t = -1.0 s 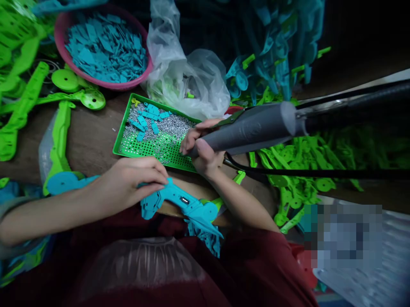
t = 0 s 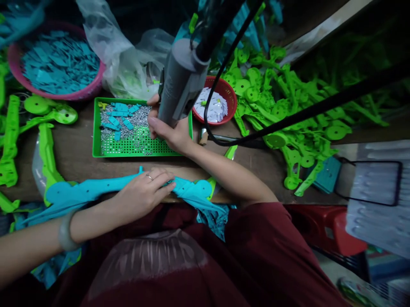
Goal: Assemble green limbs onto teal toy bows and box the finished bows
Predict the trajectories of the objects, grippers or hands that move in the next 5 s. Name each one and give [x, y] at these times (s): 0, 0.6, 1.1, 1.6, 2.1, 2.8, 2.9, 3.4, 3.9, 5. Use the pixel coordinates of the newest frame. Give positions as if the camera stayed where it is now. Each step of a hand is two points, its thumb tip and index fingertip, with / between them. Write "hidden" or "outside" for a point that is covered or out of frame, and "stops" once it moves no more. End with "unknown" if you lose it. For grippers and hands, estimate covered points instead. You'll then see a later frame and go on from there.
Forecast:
teal toy bow with green limbs: [131, 184] [133, 184] [132, 185] [131, 186] [142, 186] [127, 201] [123, 204] [120, 202] [124, 200] [109, 195]
gray electric screwdriver: [178, 84] [199, 93] [275, 193] [276, 118] [276, 66] [192, 76] stops
left hand: [166, 189]/[175, 184] [165, 190]/[168, 187] [165, 190]/[163, 177] [158, 187]/[163, 175] [187, 218]/[196, 218] [193, 230]/[192, 222] [190, 235]/[187, 223] [184, 239]/[179, 227] unknown
right hand: [147, 120]/[151, 107] [143, 125]/[148, 111] [168, 200]/[167, 172] unknown

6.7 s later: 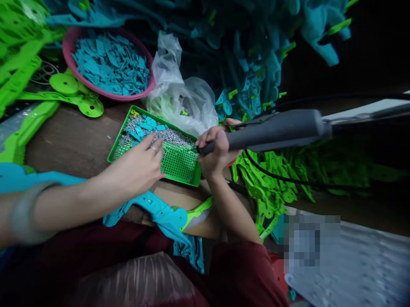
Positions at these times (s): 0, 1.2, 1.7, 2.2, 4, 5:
teal toy bow with green limbs: [122, 206] [118, 195] [119, 195] [124, 194] [126, 199] [129, 202]
gray electric screwdriver: [269, 132] hidden outside [312, 241] [283, 141] [272, 261]
left hand: [163, 175]/[162, 166] [200, 245]/[191, 254] [195, 248]/[187, 253] [195, 240]/[196, 250] [180, 239]/[188, 233] [174, 243]/[178, 242]

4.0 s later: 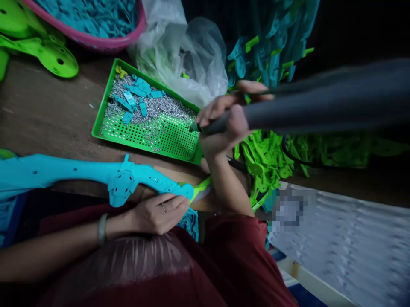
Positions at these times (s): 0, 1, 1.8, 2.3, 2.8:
teal toy bow with green limbs: [122, 180] [125, 182] [129, 185] [135, 183] [136, 182]
gray electric screwdriver: [314, 107] [274, 239] [258, 87] hidden [214, 234]
left hand: [180, 216]/[188, 210] [174, 219]/[179, 218] [180, 218]/[188, 210] [183, 215]/[191, 210] [184, 212]/[187, 207]
right hand: [241, 120]/[230, 115] [191, 227]/[190, 189] [198, 97]/[207, 89] [189, 210]/[193, 157] [148, 200]/[139, 187]

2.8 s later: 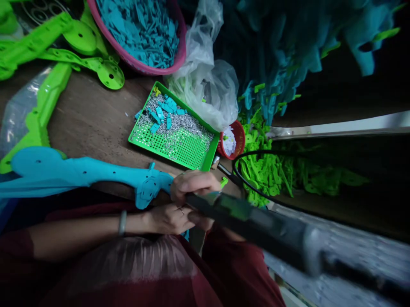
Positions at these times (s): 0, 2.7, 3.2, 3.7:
teal toy bow with green limbs: [147, 184] [142, 191] [154, 194] [164, 196]
gray electric screwdriver: [256, 226] hidden hidden [220, 113]
left hand: [191, 216]/[193, 213] [52, 189]/[63, 190] unknown

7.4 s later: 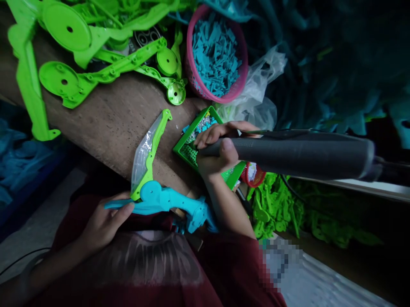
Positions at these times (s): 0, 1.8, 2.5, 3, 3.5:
teal toy bow with green limbs: [194, 211] [174, 215] [169, 226] [212, 246] [192, 208]
gray electric screwdriver: [295, 155] [318, 248] outside stops
left hand: [136, 203]/[141, 202] [133, 202]/[139, 208] [144, 219]/[140, 220] [134, 220]/[132, 217] [211, 230]/[218, 223]
right hand: [225, 139]/[234, 128] [194, 264]/[189, 234] [150, 210]/[147, 185] [234, 245]/[236, 227] [243, 259]/[243, 245]

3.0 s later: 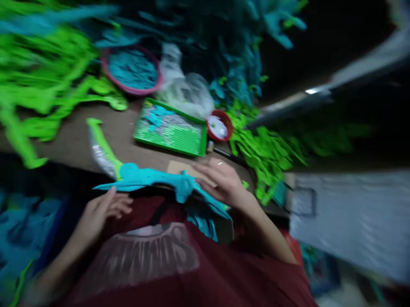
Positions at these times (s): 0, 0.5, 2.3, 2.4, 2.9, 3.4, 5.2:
teal toy bow with green limbs: [183, 185] [177, 179] [164, 170] [163, 171] [164, 172] [162, 172] [174, 176]
small black-handled hammer: [229, 156] [229, 156] [244, 201] [243, 203] [220, 219] [232, 214] hidden
left hand: [122, 195]/[129, 202] [203, 189]/[208, 182] [195, 178]/[188, 169] [194, 178]/[188, 168] [192, 180]/[188, 168] [192, 182]/[189, 166] [176, 191]/[177, 190]
right hand: [199, 177]/[193, 164] [248, 203]/[243, 191] [251, 211]/[250, 195] [245, 217]/[246, 202] [221, 231]/[223, 215] [228, 223]/[235, 210] unknown

